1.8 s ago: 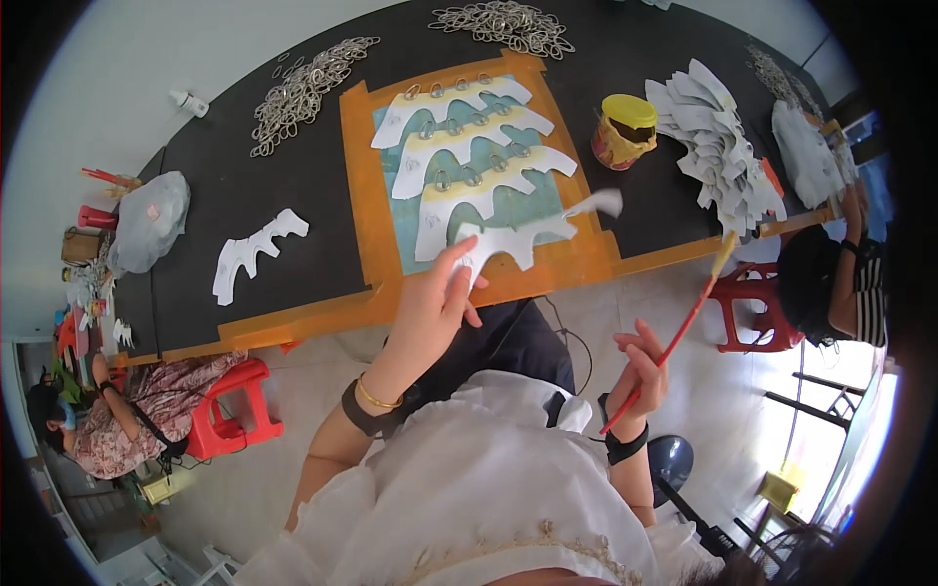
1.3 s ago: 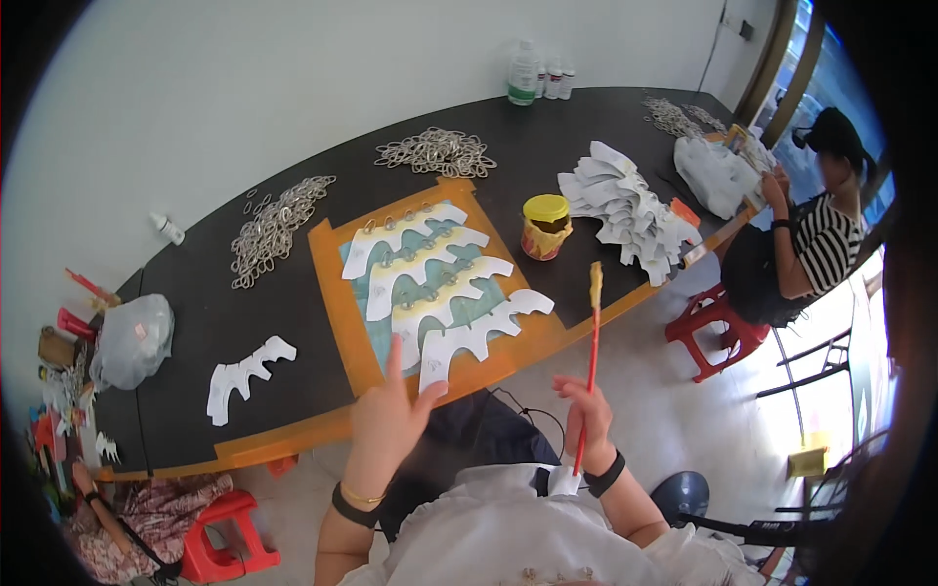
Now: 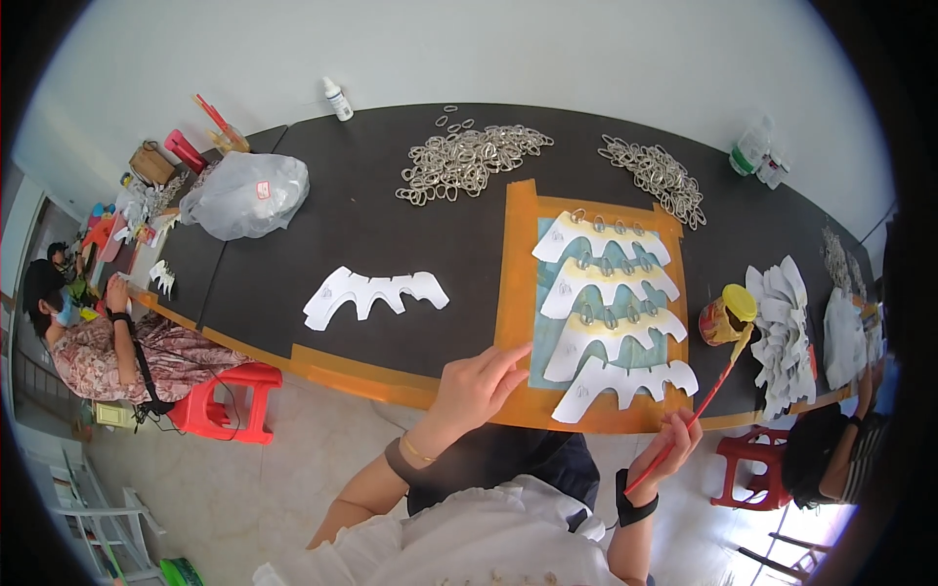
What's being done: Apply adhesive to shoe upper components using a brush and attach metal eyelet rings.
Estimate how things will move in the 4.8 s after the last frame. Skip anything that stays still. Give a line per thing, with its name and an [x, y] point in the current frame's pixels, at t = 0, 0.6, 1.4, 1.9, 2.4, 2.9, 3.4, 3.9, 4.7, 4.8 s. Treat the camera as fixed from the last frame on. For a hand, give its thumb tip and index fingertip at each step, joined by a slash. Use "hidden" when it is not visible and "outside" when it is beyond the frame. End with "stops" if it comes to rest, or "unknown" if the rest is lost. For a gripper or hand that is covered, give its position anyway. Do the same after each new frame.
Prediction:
red-handled glue brush: [703, 404] [700, 411] [692, 401] [833, 418] [800, 355] [781, 345] [786, 362] [770, 373] [783, 407] [789, 406]
left hand: [522, 369]/[528, 343] [516, 361]/[519, 341] [515, 362]/[520, 346] [716, 351]/[760, 276] [701, 344]/[748, 273] [706, 335]/[745, 271] [700, 343]/[744, 281] [554, 405]/[569, 384] [545, 392]/[553, 365] [545, 401]/[552, 371]
right hand: [669, 425]/[671, 416] [669, 432]/[669, 417] [658, 432]/[663, 418] [842, 452]/[837, 437] [805, 347]/[797, 350] [794, 342]/[781, 341] [807, 362]/[793, 361] [789, 385]/[780, 381] [778, 423]/[782, 409] [780, 422]/[785, 410]

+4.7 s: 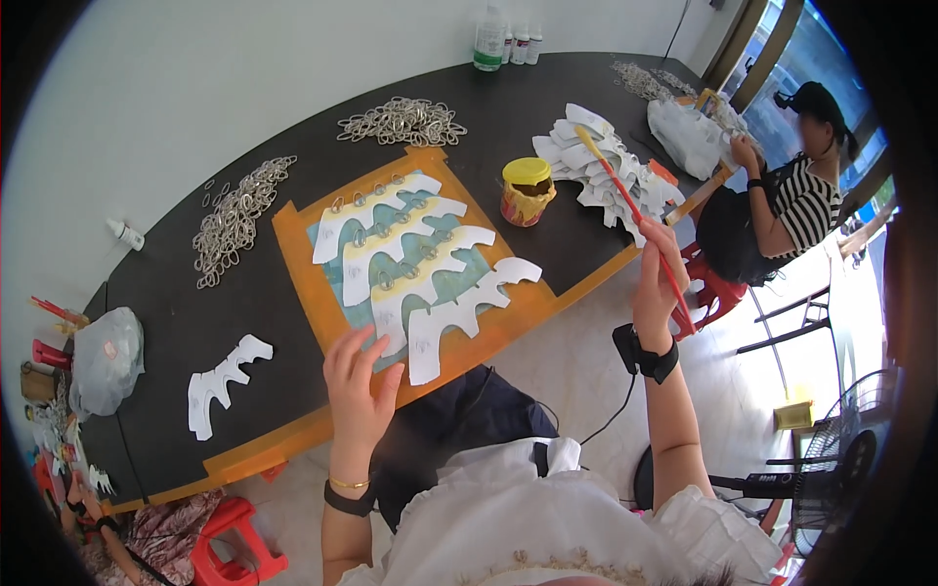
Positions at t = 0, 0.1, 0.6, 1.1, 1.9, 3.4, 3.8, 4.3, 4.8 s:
red-handled glue brush: [640, 223] [644, 217] [529, 327] [510, 357] [514, 343] [519, 340] [520, 339] [514, 343] [512, 341]
left hand: [400, 366]/[386, 341] [405, 374]/[389, 346] [436, 385]/[424, 345] [441, 388]/[425, 350] stops
right hand: [647, 239]/[640, 225] [647, 237]/[641, 224] [554, 339]/[544, 337] [523, 365]/[515, 364] [526, 340]/[513, 346] [536, 335]/[520, 344] [539, 335]/[522, 343] [537, 342]/[527, 351] [538, 344]/[526, 350]

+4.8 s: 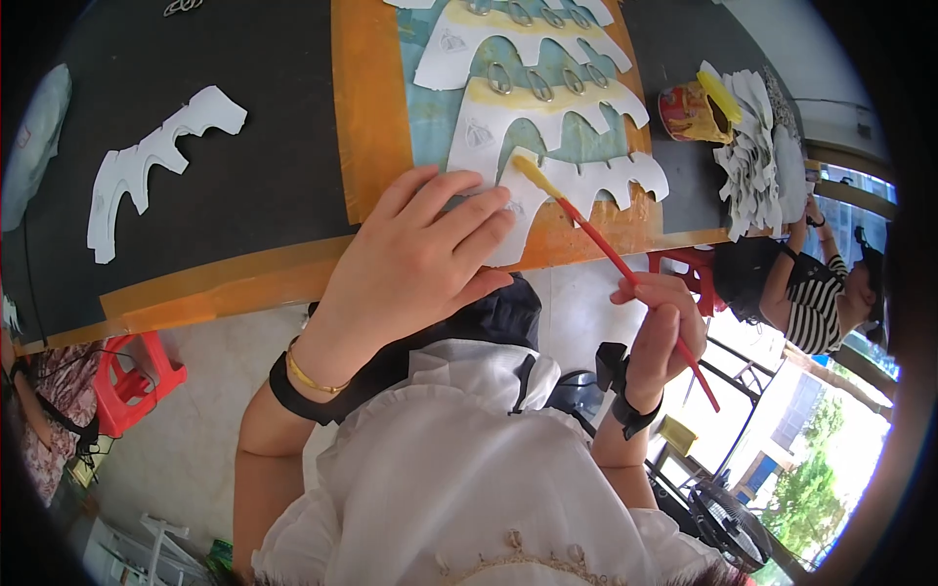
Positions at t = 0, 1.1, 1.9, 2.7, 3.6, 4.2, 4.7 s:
red-handled glue brush: [626, 272] [617, 276] [619, 292] [738, 263] [785, 194] [756, 203] [732, 210]
left hand: [499, 274]/[503, 222] [490, 270]/[498, 224] [489, 268]/[496, 223] [470, 266]/[478, 221] unknown
right hand: [663, 304]/[633, 292] [654, 301]/[625, 292] [643, 308]/[625, 302] [761, 303]/[745, 287] [799, 190]/[778, 180] [784, 216]/[762, 203] [759, 233]/[743, 218]

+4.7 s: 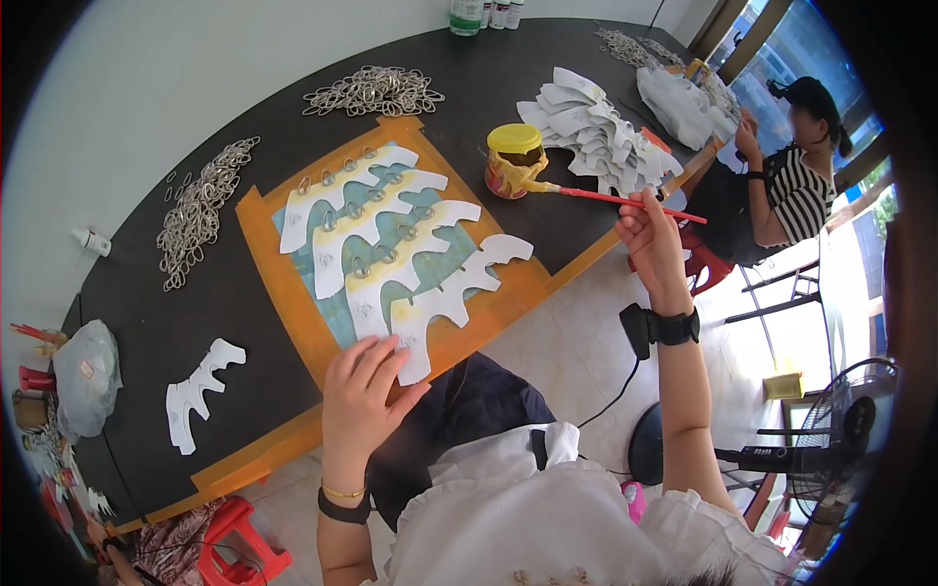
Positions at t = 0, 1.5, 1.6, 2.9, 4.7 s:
red-handled glue brush: [614, 199] [525, 345] [526, 345] [537, 332] [532, 313]
right hand: [650, 193]/[629, 195] [542, 359]/[536, 353] [543, 357]/[535, 351] [559, 326]/[547, 335] [567, 308]/[554, 316]

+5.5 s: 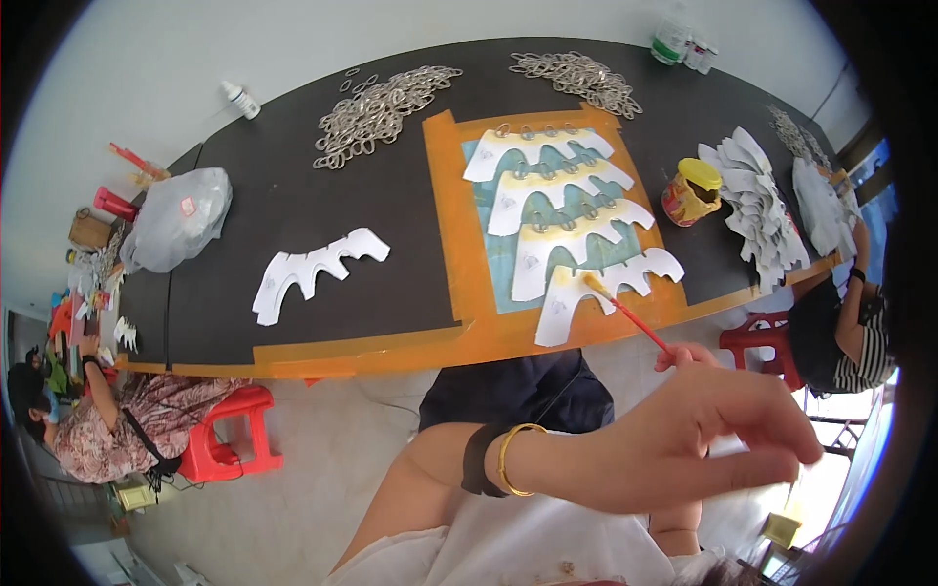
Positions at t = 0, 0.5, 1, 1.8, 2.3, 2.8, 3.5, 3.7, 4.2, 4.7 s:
red-handled glue brush: [645, 328] [653, 339] [660, 343] [656, 342] [655, 338] [652, 340] [640, 353] stops
right hand: [669, 347]/[660, 350] [677, 342]/[665, 347] [677, 347]/[666, 352] [673, 344]/[663, 346] [676, 340]/[665, 344] [670, 342]/[659, 348] [652, 354]/[647, 353] [651, 359]/[647, 357] [659, 357]/[650, 362] [659, 351]/[648, 356]

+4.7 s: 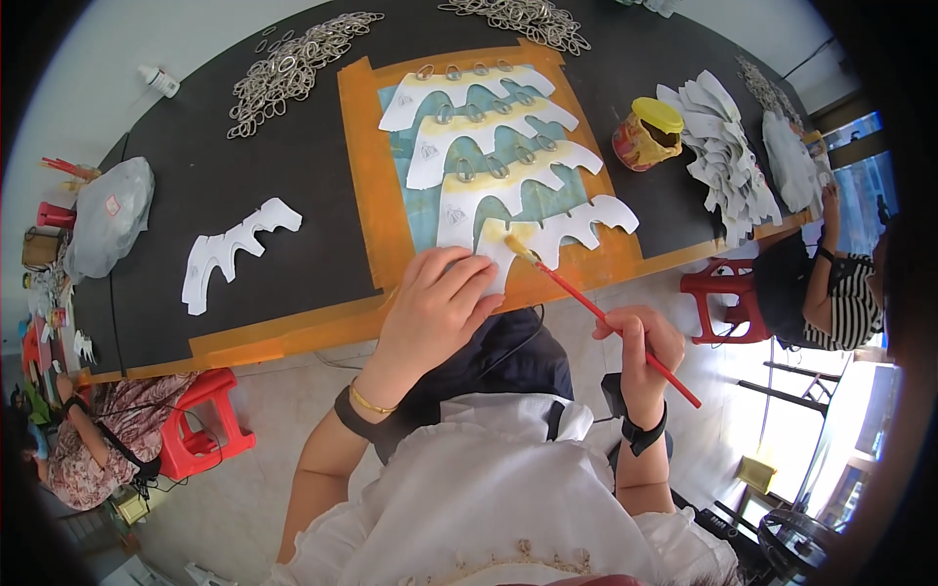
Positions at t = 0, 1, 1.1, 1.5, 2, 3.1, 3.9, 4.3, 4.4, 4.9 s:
red-handled glue brush: [605, 318] [597, 308] [585, 304] [593, 304] [602, 319] [627, 316] [624, 311] [626, 318] [631, 315] [634, 317]
left hand: [493, 299]/[491, 272] [492, 300]/[492, 277] [492, 300]/[492, 277] [491, 299]/[491, 276] [491, 299]/[491, 276] [536, 308]/[542, 265] unknown
right hand: [622, 315]/[609, 320] [608, 304]/[596, 311] [605, 301]/[593, 308] [609, 302]/[596, 310] [617, 319]/[608, 324] [639, 314]/[626, 321] [637, 308]/[627, 313] [642, 318]/[635, 320] [640, 322]/[636, 322] [633, 329]/[635, 317]

